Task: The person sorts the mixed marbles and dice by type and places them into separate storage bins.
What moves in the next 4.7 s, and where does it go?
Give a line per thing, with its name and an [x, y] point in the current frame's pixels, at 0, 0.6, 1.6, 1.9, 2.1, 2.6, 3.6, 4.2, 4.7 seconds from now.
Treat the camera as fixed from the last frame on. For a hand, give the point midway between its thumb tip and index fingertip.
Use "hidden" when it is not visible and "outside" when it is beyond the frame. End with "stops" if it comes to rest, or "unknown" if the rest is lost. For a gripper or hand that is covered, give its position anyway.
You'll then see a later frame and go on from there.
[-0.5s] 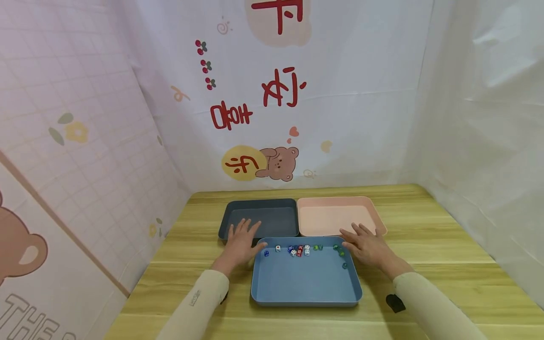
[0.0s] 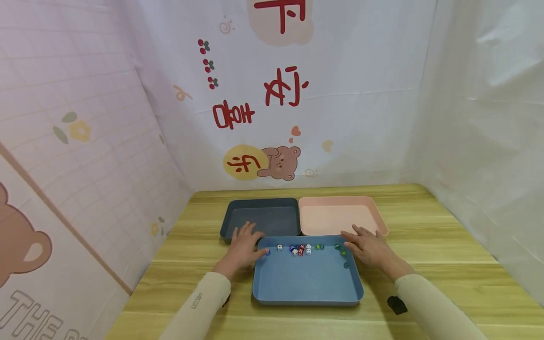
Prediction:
blue die: [268, 253] [268, 253] [267, 252] [267, 246] [266, 238] [258, 220] hidden hidden hidden
left hand: [267, 246] [268, 253] [269, 255] [268, 250] [265, 242] [258, 224] [256, 212] [258, 213] [258, 217]

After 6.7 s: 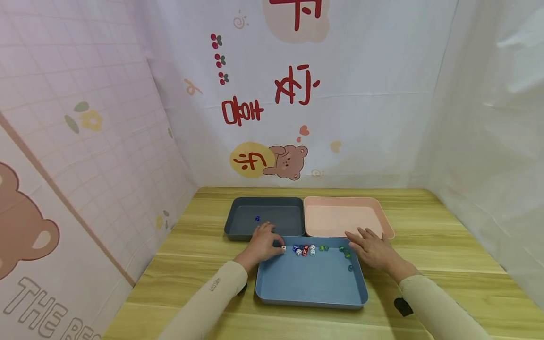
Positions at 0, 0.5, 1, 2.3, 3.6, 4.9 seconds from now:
white die: [283, 247] [283, 247] [270, 222] [247, 223] stops
left hand: [284, 252] [284, 251] [270, 226] [253, 211] [289, 239] [295, 254]

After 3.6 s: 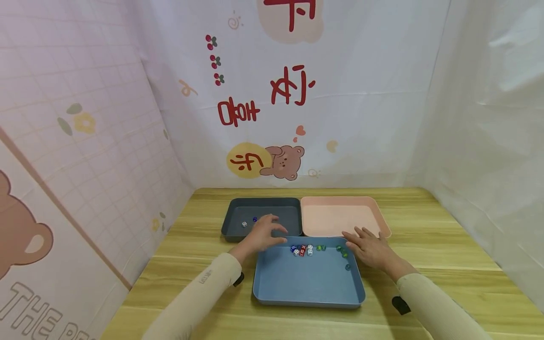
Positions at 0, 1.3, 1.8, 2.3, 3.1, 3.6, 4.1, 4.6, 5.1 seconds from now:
blue die: [293, 248] [292, 250] [290, 242] [277, 228] [265, 216] [250, 230] stops
left hand: [287, 239] [293, 254] [290, 246] [277, 230] [264, 219] [262, 214] [262, 211] [271, 217] [281, 225]

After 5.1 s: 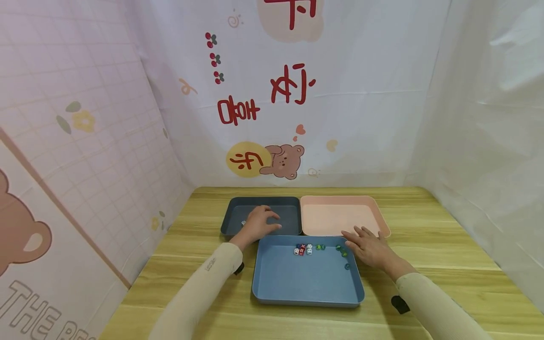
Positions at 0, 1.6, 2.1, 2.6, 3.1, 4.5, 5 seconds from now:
white die: [297, 251] [297, 251] [296, 251] [281, 225] [263, 214] hidden hidden
left hand: [281, 224] [297, 254] [296, 253] [282, 228] [264, 214] [259, 217] [271, 227]

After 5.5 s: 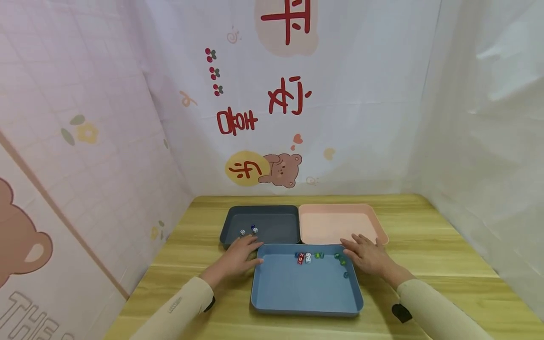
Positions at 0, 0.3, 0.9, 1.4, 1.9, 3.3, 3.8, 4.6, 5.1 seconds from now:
clear glass marble: [345, 275] [345, 275] [345, 275] [345, 273] [342, 242] hidden hidden hidden [337, 238]
right hand: [345, 248] [343, 248] [344, 273] [347, 280] [343, 246] [346, 223] [339, 235] [342, 266] [344, 267]

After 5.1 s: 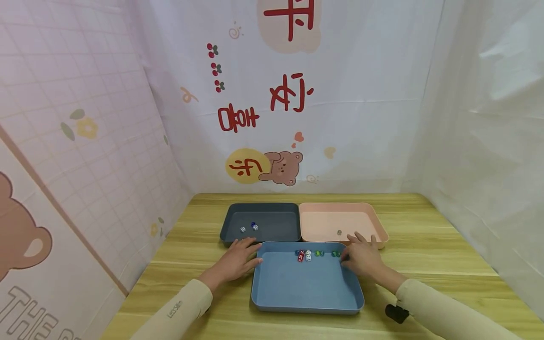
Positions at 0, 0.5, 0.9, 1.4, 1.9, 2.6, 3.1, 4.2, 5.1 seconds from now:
green glass marble: [343, 260] [336, 244] [348, 229] [349, 227] hidden hidden hidden hidden hidden
dark green glass marble: [335, 254] [335, 254] [335, 254] [335, 254] [335, 254] [335, 254] [335, 254] [334, 254] [332, 241]
right hand: [345, 265] [338, 250] [349, 231] [351, 227] [352, 223] [348, 225] [341, 237] [335, 258] [335, 243]

